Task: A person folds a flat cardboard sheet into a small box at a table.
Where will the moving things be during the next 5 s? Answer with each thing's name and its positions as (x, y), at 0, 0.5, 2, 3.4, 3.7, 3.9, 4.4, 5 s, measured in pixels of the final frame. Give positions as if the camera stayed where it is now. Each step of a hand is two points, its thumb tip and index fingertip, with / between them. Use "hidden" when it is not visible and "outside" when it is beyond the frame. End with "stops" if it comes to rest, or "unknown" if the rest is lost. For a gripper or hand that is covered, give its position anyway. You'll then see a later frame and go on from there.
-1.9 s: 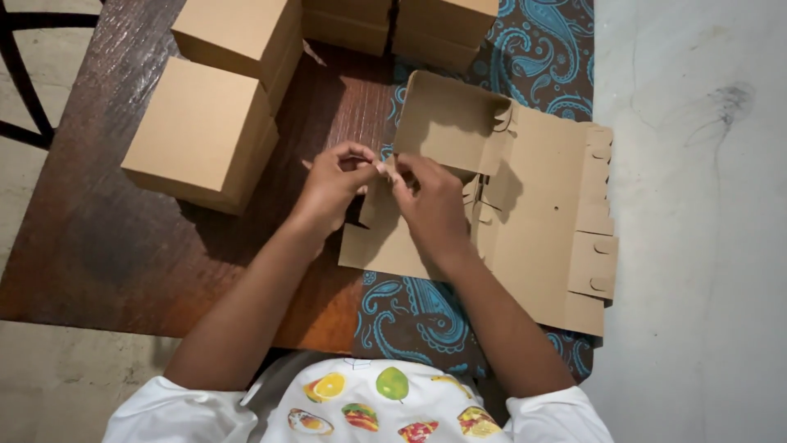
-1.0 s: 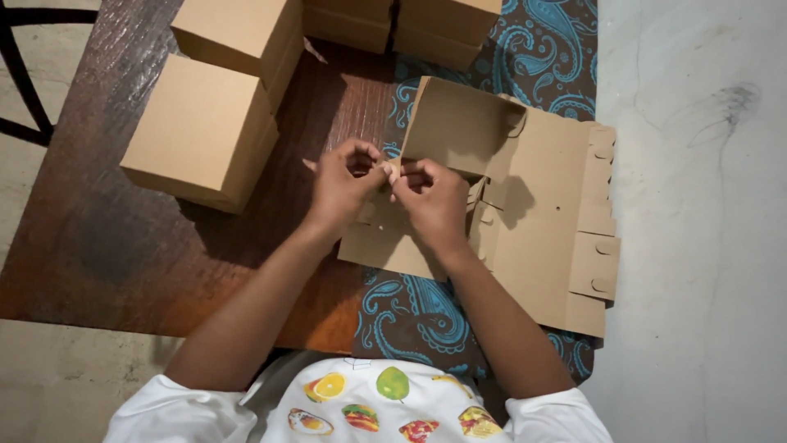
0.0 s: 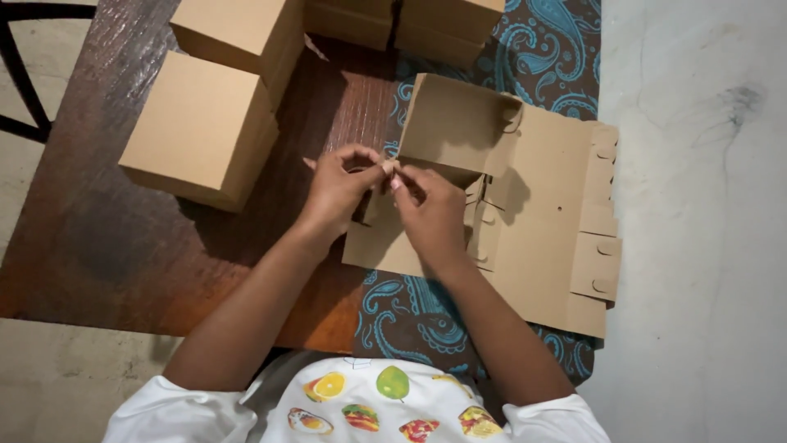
left hand: (392, 170)/(383, 162) (381, 165)/(380, 161) (460, 287)/(441, 258) (460, 237)/(456, 218) (457, 233)/(455, 216) (459, 232)/(457, 215) (459, 232)/(461, 218) (463, 233)/(463, 219)
right hand: (393, 184)/(397, 170) (398, 176)/(401, 158) (462, 225)/(476, 211) (465, 231)/(481, 203) (463, 233)/(476, 207) stops

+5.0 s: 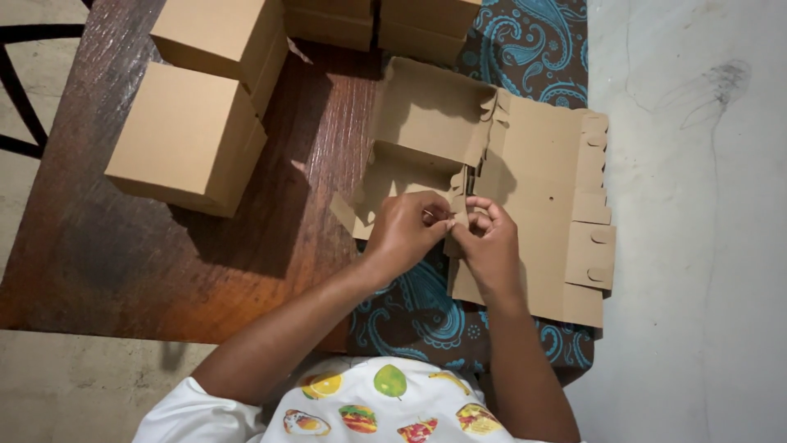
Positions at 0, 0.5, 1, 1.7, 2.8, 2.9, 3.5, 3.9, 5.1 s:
brown cardboard clamshell box: (421, 158) (419, 156) (418, 156) (418, 157) (405, 161) (404, 159) (421, 165) stops
left hand: (451, 227)/(451, 213) (448, 223)/(451, 211) (447, 219)/(450, 207) (442, 225)/(444, 213) (341, 194)/(341, 188) (340, 192)/(340, 188) (364, 206)/(364, 205) (364, 209)/(365, 207) (365, 207)/(352, 213)
right hand: (448, 224)/(463, 203) (452, 223)/(463, 200) (455, 220)/(460, 200) (451, 219)/(453, 213) (376, 237)/(379, 239) (382, 230)/(388, 233) (371, 215)/(364, 204) (373, 214)/(366, 201) (376, 219)/(360, 188)

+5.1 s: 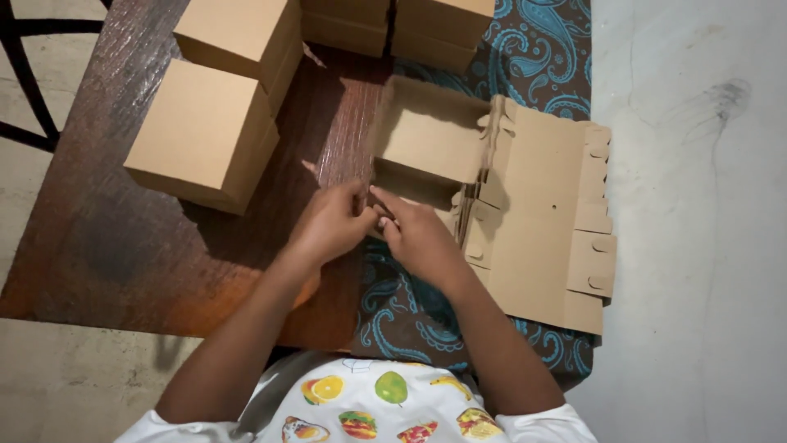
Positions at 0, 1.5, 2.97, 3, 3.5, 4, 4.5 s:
brown cardboard clamshell box: (425, 169) (428, 152) (417, 189) (417, 189) (419, 190) (420, 193) (414, 189)
left hand: (373, 210)/(360, 216) (371, 129)/(388, 90) (374, 221)/(378, 186) (374, 221)/(378, 187) (369, 220)/(380, 185) stops
right hand: (385, 222)/(370, 192) (476, 155)/(493, 94) (459, 232)/(453, 220) (459, 233)/(453, 220) (470, 237)/(450, 223) (456, 248)/(455, 225) (457, 233)/(444, 216)

